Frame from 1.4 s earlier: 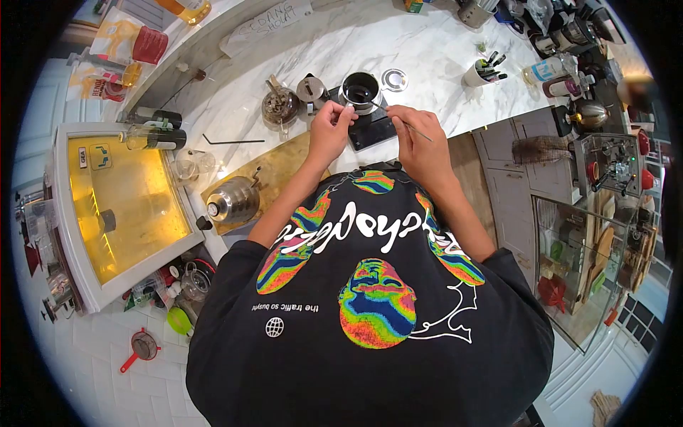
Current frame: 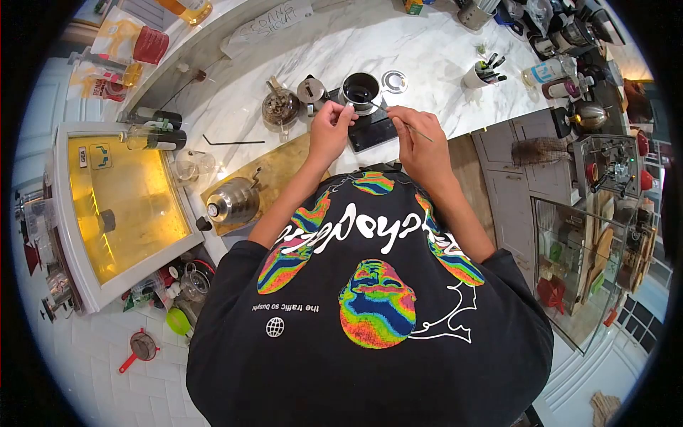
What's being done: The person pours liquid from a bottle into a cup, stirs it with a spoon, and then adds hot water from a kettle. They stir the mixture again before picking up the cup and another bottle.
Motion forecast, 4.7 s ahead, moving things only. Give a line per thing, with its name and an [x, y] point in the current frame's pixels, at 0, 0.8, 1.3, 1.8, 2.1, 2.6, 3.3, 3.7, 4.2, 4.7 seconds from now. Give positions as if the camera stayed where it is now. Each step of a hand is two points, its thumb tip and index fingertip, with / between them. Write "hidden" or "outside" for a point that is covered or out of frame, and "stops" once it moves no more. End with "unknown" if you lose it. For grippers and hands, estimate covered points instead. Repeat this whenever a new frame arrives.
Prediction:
long thin metal spoon: [396, 116] [397, 117] [403, 115] [413, 106] [416, 102] [418, 90] [417, 83] stops
right hand: [395, 119]/[393, 114] [396, 120]/[393, 114] [401, 117]/[398, 111] [415, 107]/[407, 101] [417, 102]/[410, 97] [417, 90]/[412, 88] [418, 83]/[411, 81] [418, 79]/[411, 77] stops

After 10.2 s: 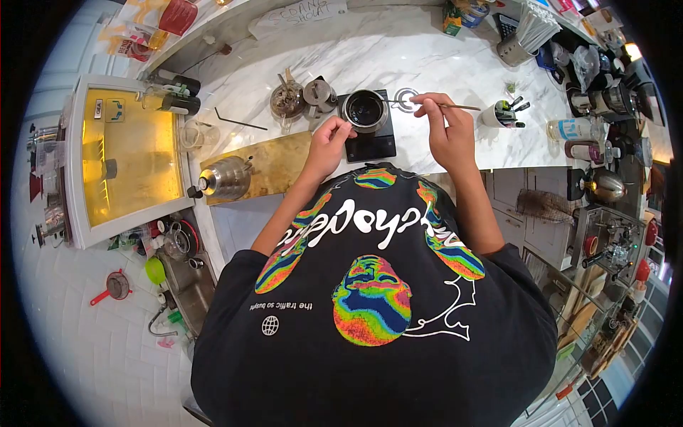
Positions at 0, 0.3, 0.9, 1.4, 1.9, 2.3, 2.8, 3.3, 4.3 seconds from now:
long thin metal spoon: [425, 104] [419, 110] [421, 112] [416, 116] [420, 113] [421, 111] [418, 110] [420, 112] [423, 105]
right hand: [426, 100]/[416, 99] [418, 107]/[408, 105] [420, 109]/[411, 103] [417, 113]/[409, 107] [417, 110]/[412, 106] [417, 109]/[413, 105] [414, 109]/[410, 105] [420, 109]/[411, 107] [426, 99]/[415, 103]

